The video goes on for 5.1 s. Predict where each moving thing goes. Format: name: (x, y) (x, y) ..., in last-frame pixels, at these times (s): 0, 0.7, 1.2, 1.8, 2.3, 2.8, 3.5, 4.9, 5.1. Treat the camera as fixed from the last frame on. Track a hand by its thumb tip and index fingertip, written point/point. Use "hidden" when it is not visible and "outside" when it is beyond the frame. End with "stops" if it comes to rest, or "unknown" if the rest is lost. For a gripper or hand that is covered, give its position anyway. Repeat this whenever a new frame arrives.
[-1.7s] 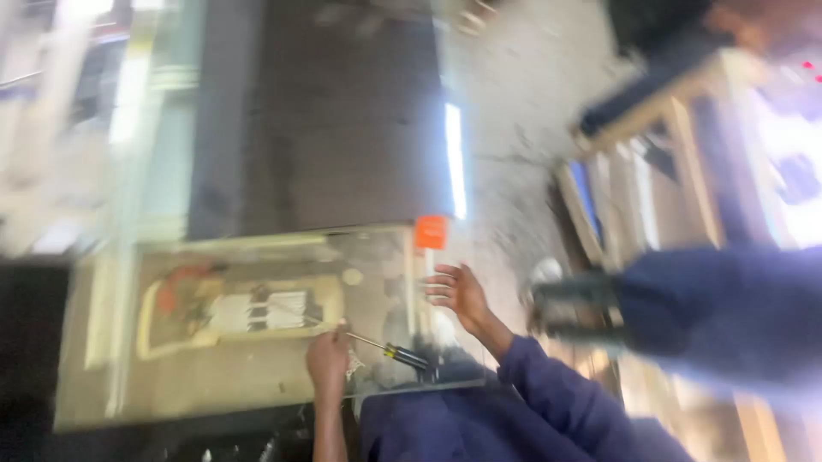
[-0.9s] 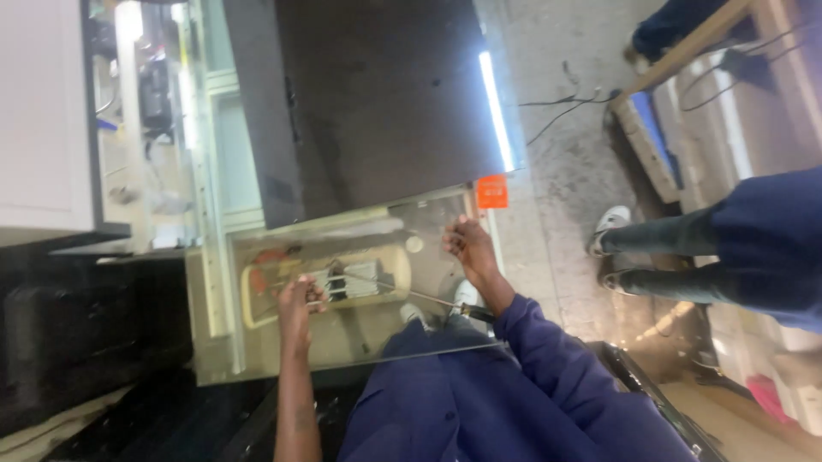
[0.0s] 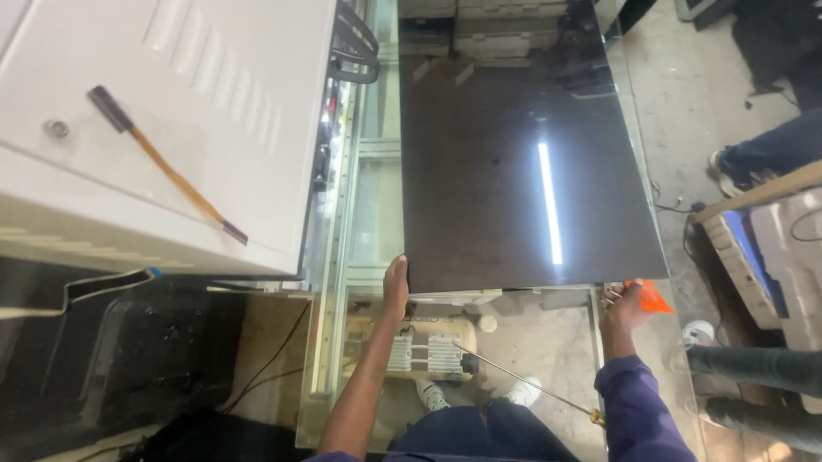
large dark glossy TV screen panel: (511, 109) (496, 140) (488, 143) (479, 147) (469, 140) (471, 139) (467, 143) (451, 164) (453, 165)
orange plastic card: (649, 298) (639, 301) (610, 302) (600, 306) (600, 307) (594, 302) (544, 310) (439, 313) (437, 316)
right hand: (636, 277)/(625, 281) (624, 284)/(614, 292) (596, 287)/(587, 294) (586, 290)/(577, 296) (586, 290)/(575, 294) (580, 285)/(568, 291) (529, 293)/(519, 299) (427, 302)/(419, 313) (424, 303)/(416, 314)

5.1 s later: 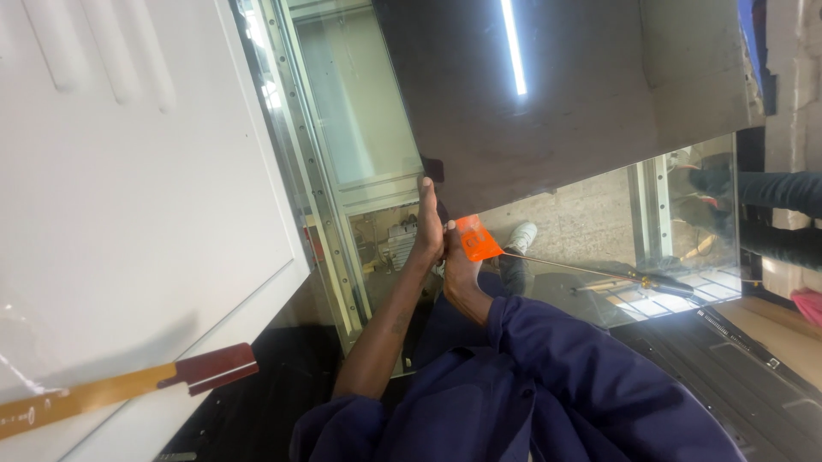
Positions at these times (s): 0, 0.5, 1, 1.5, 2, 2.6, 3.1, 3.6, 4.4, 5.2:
large dark glossy TV screen panel: (552, 45) (554, 53) (555, 58) (557, 60) (559, 61) (558, 62) (555, 62) (555, 60) (549, 3) (569, 41)
orange plastic card: (477, 239) (474, 246) (473, 247) (467, 254) (458, 258) (453, 259) (450, 259) (446, 259) (456, 269) (456, 269)
left hand: (427, 179)/(424, 176) (425, 181)/(421, 180) (419, 179)/(430, 170) (425, 186)/(431, 179) (425, 190)/(427, 184) (426, 191)/(425, 187) (426, 188)/(425, 182) (425, 187)/(427, 184) (425, 163)/(421, 167) (444, 200)/(439, 200)
right hand: (453, 223)/(447, 237) (445, 237)/(443, 245) (480, 226)/(462, 225) (455, 233)/(458, 242) (448, 233)/(449, 244) (445, 235)/(446, 244) (446, 232)/(441, 240) (447, 236)/(443, 243) (492, 200)/(487, 210) (577, 207)/(569, 212)

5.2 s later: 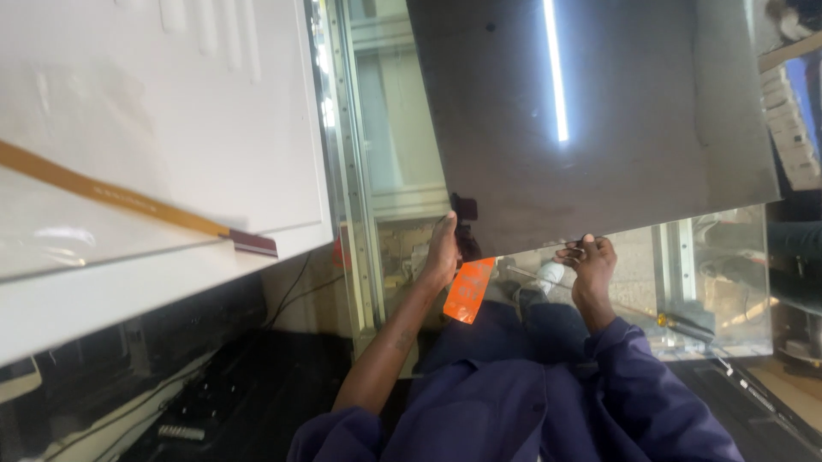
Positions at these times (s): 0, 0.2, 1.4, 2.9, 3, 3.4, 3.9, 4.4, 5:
large dark glossy TV screen panel: (584, 77) (591, 114) (658, 86) (681, 81) (682, 88) (662, 119) (649, 130) (616, 122) (717, 118)
orange plastic card: (469, 290) (469, 290) (469, 290) (469, 290) (469, 290) (469, 290) (469, 290) (469, 290) outside
left hand: (457, 205)/(455, 210) (465, 232)/(464, 233) (562, 276)/(563, 273) (550, 200)/(550, 191) (559, 216)/(558, 205) (573, 253)/(559, 245) (586, 271)/(570, 270) (668, 292)/(665, 286) outside
right hand: (590, 233)/(582, 237) (603, 249)/(595, 253) (719, 255)/(711, 260) unknown

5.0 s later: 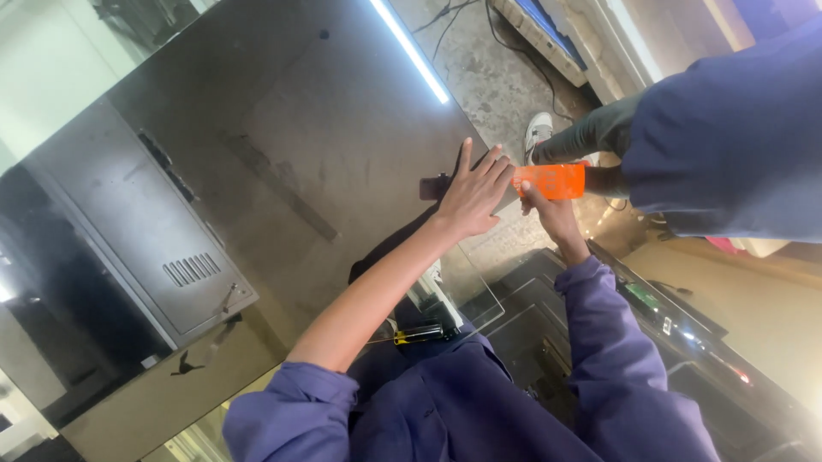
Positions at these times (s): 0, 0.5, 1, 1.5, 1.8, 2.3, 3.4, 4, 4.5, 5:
large dark glossy TV screen panel: (244, 212) (247, 203) (249, 201) (252, 200) stops
orange plastic card: (551, 181) (546, 187) (547, 188) (545, 188) (546, 191) (547, 193) (548, 198) stops
right hand: (525, 182)/(522, 188) (519, 184)/(523, 204) (521, 187)/(525, 204) (520, 187)/(525, 202) (522, 189)/(526, 204) (523, 193)/(524, 206) (522, 196)/(521, 207) (521, 198)/(520, 210) (524, 201)/(525, 213) (523, 203)/(527, 215)

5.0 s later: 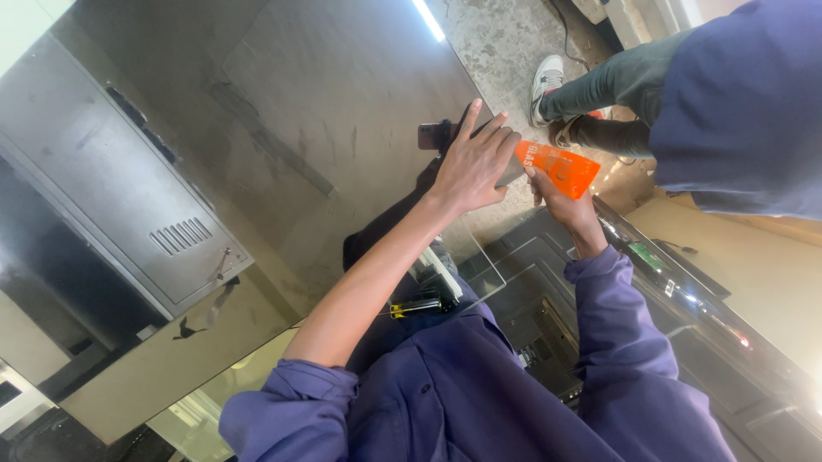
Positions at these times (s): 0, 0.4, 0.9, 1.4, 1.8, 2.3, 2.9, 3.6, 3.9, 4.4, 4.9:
large dark glossy TV screen panel: (227, 173) (227, 173) (226, 171) (227, 172) (227, 173) (224, 184) (197, 213) (155, 235) (154, 235) (140, 252) (143, 268)
orange plastic card: (560, 168) (561, 168) (560, 172) (555, 185) (550, 191) (553, 192) (553, 181) (542, 186) (529, 198) (478, 225) (454, 242)
left hand: (502, 187)/(518, 138) (502, 186)/(518, 139) (499, 186)/(514, 142) (499, 181)/(512, 138) (499, 181)/(513, 137) (410, 214)/(393, 176) (114, 436)/(97, 444) (98, 436)/(100, 431) (97, 437)/(99, 432) (92, 445)/(94, 438) (83, 457)/(79, 451)
right hand: (530, 169)/(534, 182) (526, 169)/(528, 182) (531, 167)/(523, 180) (520, 178)/(516, 192) (513, 184)/(509, 196) (514, 180)/(508, 193) (506, 171)/(506, 182) (501, 176)/(496, 189) (489, 187)/(486, 197) (446, 214)/(442, 222) (425, 232)/(423, 239)

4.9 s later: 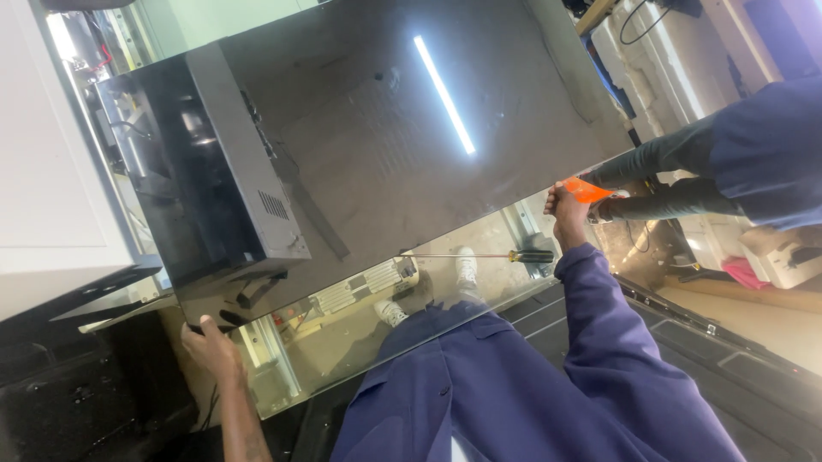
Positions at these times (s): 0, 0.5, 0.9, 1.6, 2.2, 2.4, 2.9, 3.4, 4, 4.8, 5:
large dark glossy TV screen panel: (353, 144) (361, 145) (371, 147) (418, 128) (372, 133) (377, 153) (373, 161) (371, 164) (372, 171) (379, 167) (386, 170)
orange plastic card: (586, 191) (536, 210) (491, 230) (455, 245) (479, 224) (486, 225) (456, 249) (409, 286) (376, 327) (418, 334) (430, 331)
left hand: (203, 320)/(183, 327) (207, 325)/(185, 334) (207, 327)/(185, 335) (198, 328)/(193, 327) (225, 344)/(235, 337) (246, 347)/(254, 342) (248, 347)/(255, 341) (260, 348)/(266, 341) (275, 356)/(277, 351) (323, 376)/(327, 367) (338, 380)/(340, 374)
right hand: (557, 186)/(557, 189) (510, 201)/(504, 210) (466, 221)/(460, 231) (429, 235)/(423, 246) (450, 219)/(448, 229) (456, 216)/(457, 225) (427, 242)/(424, 253) (382, 280)/(377, 292) (351, 318)/(345, 331) (388, 328)/(386, 340) (399, 328)/(398, 340)

